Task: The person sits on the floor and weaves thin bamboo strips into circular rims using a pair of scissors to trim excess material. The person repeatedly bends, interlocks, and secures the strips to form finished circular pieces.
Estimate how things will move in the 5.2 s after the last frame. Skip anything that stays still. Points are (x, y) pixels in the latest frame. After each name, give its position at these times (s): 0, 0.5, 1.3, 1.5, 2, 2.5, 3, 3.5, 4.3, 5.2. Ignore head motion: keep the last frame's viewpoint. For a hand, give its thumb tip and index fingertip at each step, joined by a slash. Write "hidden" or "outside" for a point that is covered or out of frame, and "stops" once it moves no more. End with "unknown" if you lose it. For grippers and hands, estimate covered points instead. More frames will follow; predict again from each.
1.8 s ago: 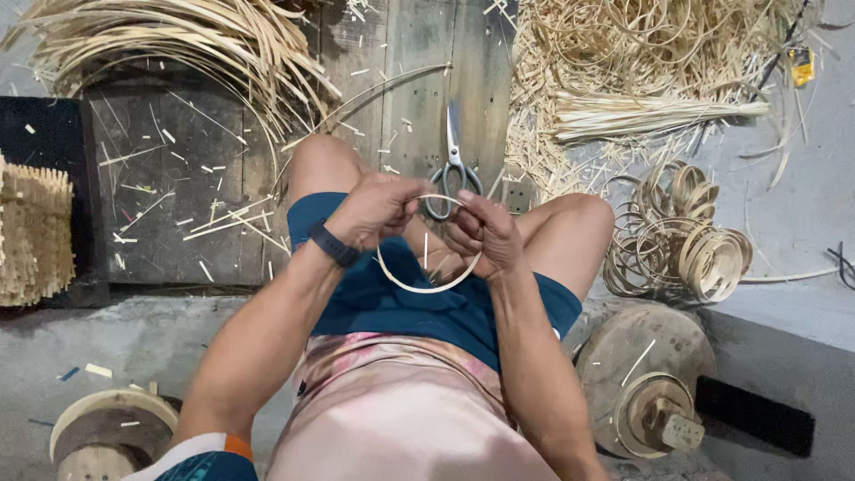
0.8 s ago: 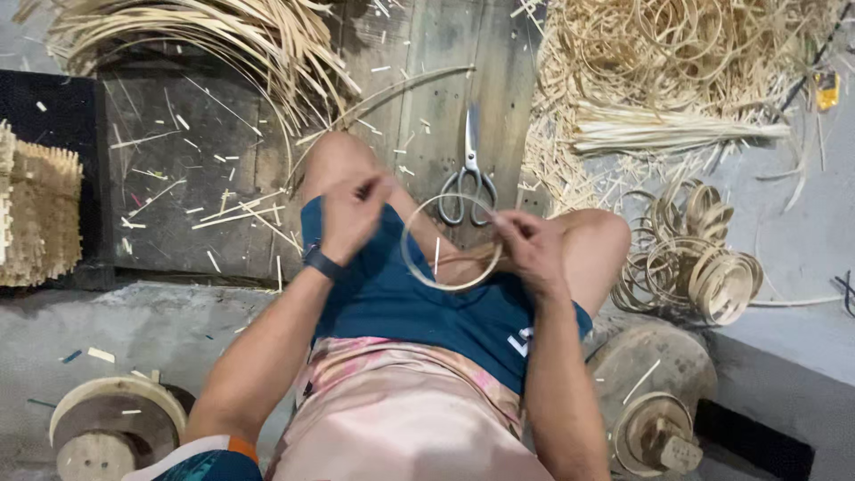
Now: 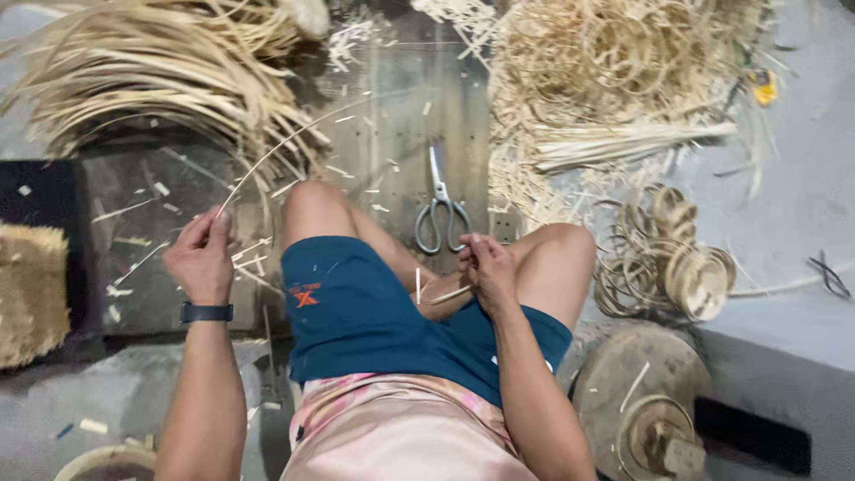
bamboo strip ring: (270, 154) (382, 245) (323, 293) (321, 293) (298, 299) (306, 303) (332, 302) (324, 241) (383, 222) (389, 232)
left hand: (223, 218)/(220, 212) (241, 280)/(241, 278) (301, 281)/(291, 299) (299, 264)/(294, 283) (306, 277)/(304, 287) (337, 282)/(331, 294) (343, 292)/(343, 304) (326, 256)/(339, 263) (374, 247)/(382, 245) (417, 254)/(402, 259)
right hand: (474, 237)/(462, 240) (524, 214)/(538, 199) (365, 256)/(376, 269) (367, 234)/(365, 230) (371, 285)/(327, 279) (369, 294)/(329, 289) (363, 291)/(346, 285) (380, 299)/(369, 294) (411, 249)/(413, 249) (412, 239)/(416, 230)

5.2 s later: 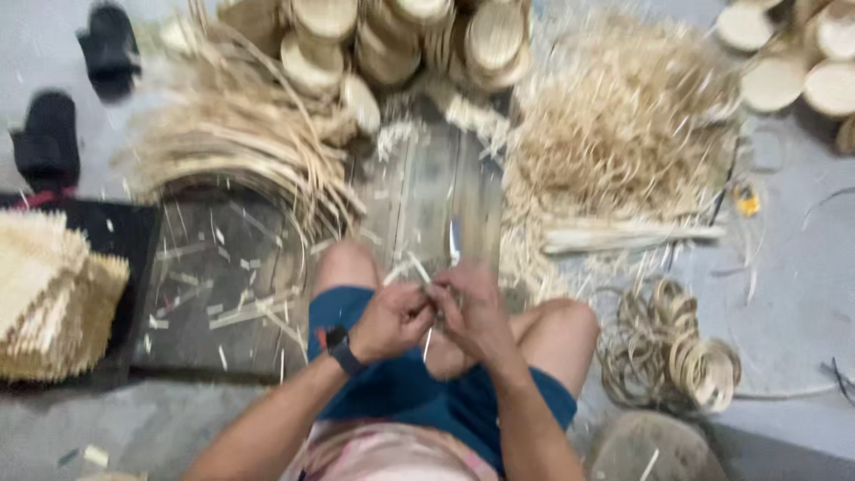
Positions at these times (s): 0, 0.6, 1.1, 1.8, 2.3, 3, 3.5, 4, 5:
bamboo strip ring: (414, 275) (477, 318) (431, 249) (433, 255) (489, 315) (431, 256) (419, 299) (442, 312) (435, 311)
left hand: (433, 308)/(420, 312) (454, 318)/(459, 326) (422, 269)/(426, 277) (425, 292)/(430, 285) (468, 321)/(459, 335) (409, 251)/(413, 247) (438, 274)/(440, 270) (426, 283)/(425, 282) (443, 292)/(441, 298)
right hand: (432, 286)/(435, 279) (442, 267)/(435, 281) (436, 302)/(431, 295) (440, 290)/(442, 281) (459, 269)/(450, 279) (431, 302)/(433, 289) (449, 273)/(439, 271) (463, 269)/(455, 266) (457, 293)/(460, 291)

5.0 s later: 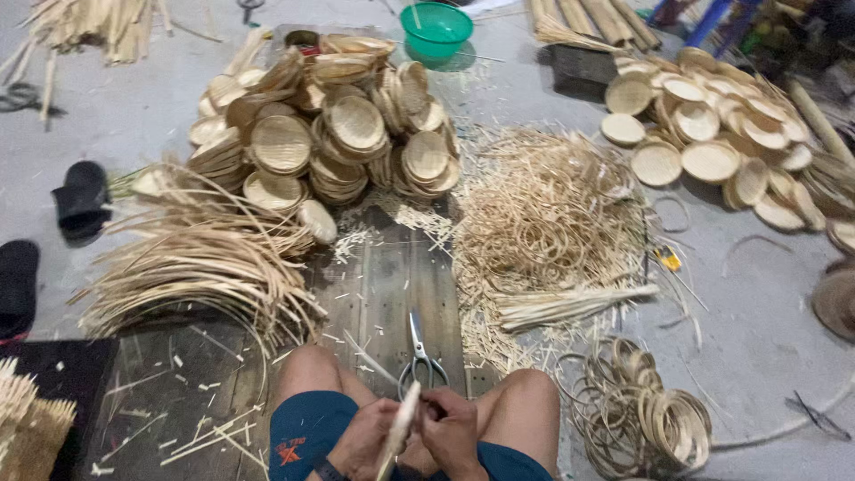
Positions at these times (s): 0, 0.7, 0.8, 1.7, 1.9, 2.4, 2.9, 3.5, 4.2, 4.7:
bamboo strip ring: (399, 430) (395, 454) (399, 455) (360, 412) (344, 408) (331, 368) (400, 456) (406, 443) (406, 433) (406, 428)
left hand: (405, 408)/(405, 415) (385, 428)/(368, 446) (380, 424)/(368, 439) (340, 422)/(346, 409) (343, 420)/(347, 406) (333, 403)/(333, 390) (385, 412)/(387, 429) (389, 392)/(406, 429) (380, 387)/(376, 405) (375, 385)/(372, 405)
right hand: (417, 405)/(420, 402) (395, 444)/(399, 435) (396, 433)/(397, 426) (342, 458)/(355, 475) (350, 460)/(367, 474) (448, 380)/(444, 383) (401, 434)/(398, 423) (401, 428)/(402, 414) (442, 394)/(434, 416) (444, 390)/(434, 415)

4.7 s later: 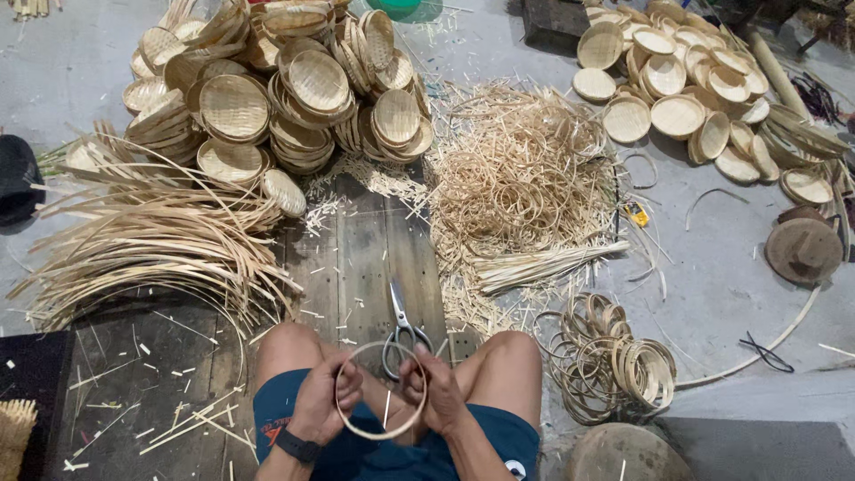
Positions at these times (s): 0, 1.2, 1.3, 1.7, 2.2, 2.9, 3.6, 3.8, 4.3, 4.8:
bamboo strip ring: hidden (216, 341) (198, 325) (385, 423) (323, 449) (305, 431) (289, 439) (291, 442) (317, 449) (328, 391)
left hand: (347, 350)/(345, 370) (231, 361)/(223, 365) (213, 379)/(208, 380) outside (168, 444)/(176, 433) (265, 424)/(275, 432) (308, 419)/(302, 442) (309, 424)/(306, 444) (312, 444)/(313, 460) (311, 417)/(320, 424)
right hand: (418, 351)/(409, 376) (430, 373)/(424, 377) (431, 373)/(424, 378) (453, 330)/(423, 333) (433, 338)/(413, 348) (338, 374)/(349, 373) (335, 436)/(296, 425) (338, 434)/(303, 428) (330, 441)/(322, 432) (365, 384)/(349, 388)

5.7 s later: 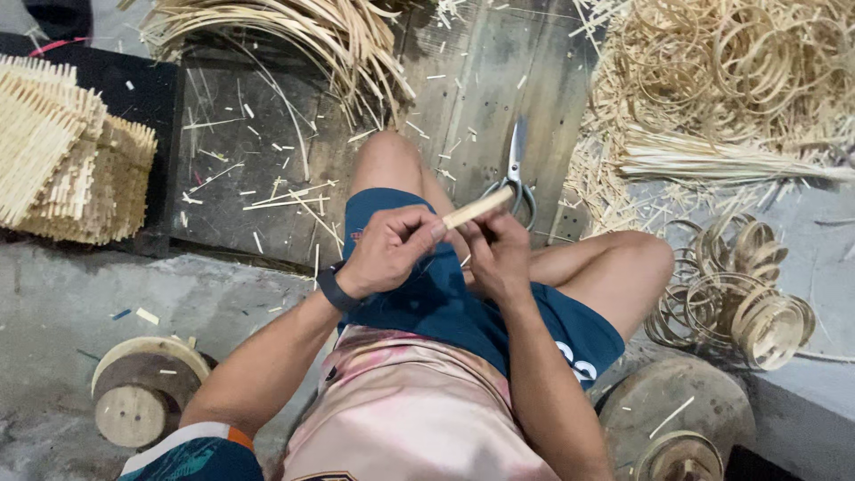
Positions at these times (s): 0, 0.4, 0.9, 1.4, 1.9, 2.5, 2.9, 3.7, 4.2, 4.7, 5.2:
bamboo strip ring: (470, 210) (459, 206) (506, 238) (463, 201) (520, 249) (473, 194) (495, 225) (466, 279) (451, 240) (466, 259) (471, 281)
left hand: (439, 231)/(444, 243) (451, 231)/(457, 224) (477, 246)/(479, 260) (457, 241)/(466, 232) (484, 270)/(488, 285) (455, 229)/(465, 216) (453, 202)/(457, 195) (476, 243)/(483, 235) (474, 229)/(482, 226) (482, 242)/(484, 241) (490, 236)/(488, 253)
right hand: (465, 220)/(465, 216) (493, 222)/(499, 211) (511, 240)/(512, 231) (471, 246)/(469, 237) (520, 228)/(496, 235) (473, 264)/(467, 256) (489, 294)/(485, 278) (498, 223)/(497, 226) (509, 248)/(502, 232) (507, 235)/(513, 235) (494, 248)/(501, 243)

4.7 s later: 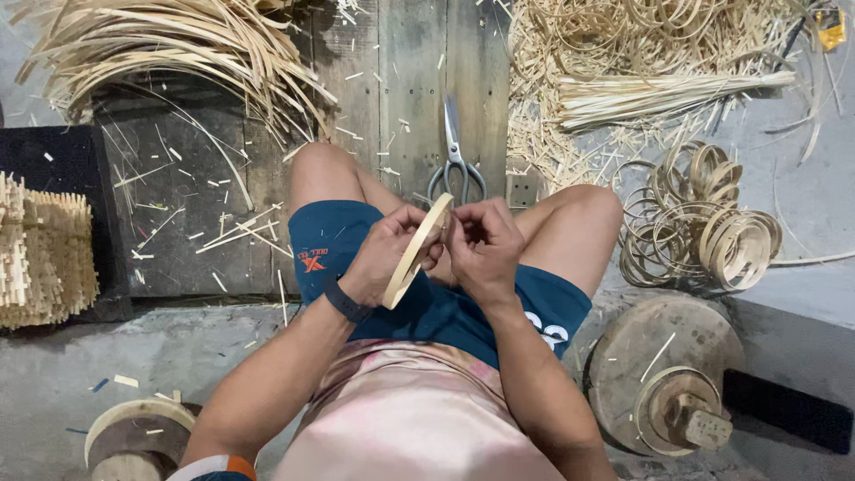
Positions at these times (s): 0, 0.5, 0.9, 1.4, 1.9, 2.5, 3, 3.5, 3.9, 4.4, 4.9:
metal scissors: (454, 158) (454, 158) (454, 158) (454, 158) (454, 158) (456, 154) (435, 213) (404, 230) (450, 161) (444, 149) (444, 149)
bamboo strip ring: (418, 250) (426, 272) (428, 274) (406, 217) (397, 224) (382, 174) (333, 155) (347, 161) (335, 190) (386, 215) (395, 214)
left hand: (431, 229)/(435, 227) (434, 222)/(436, 239) (436, 223)/(416, 242) (395, 223)/(389, 210) (381, 231)/(382, 220) (350, 188)/(361, 181) (316, 171)/(321, 166) (333, 177)/(339, 174) (297, 172)/(301, 173) (339, 177)/(349, 194) (354, 170)/(354, 197)
right hand: (451, 217)/(456, 216) (442, 233)/(447, 226) (444, 244)/(445, 235) (426, 225)/(413, 234) (404, 266)/(417, 277) (446, 202)/(474, 178) (423, 243)/(439, 227) (411, 261)/(436, 242) (448, 197)/(466, 181) (441, 176)/(415, 196) (440, 170)/(425, 200)

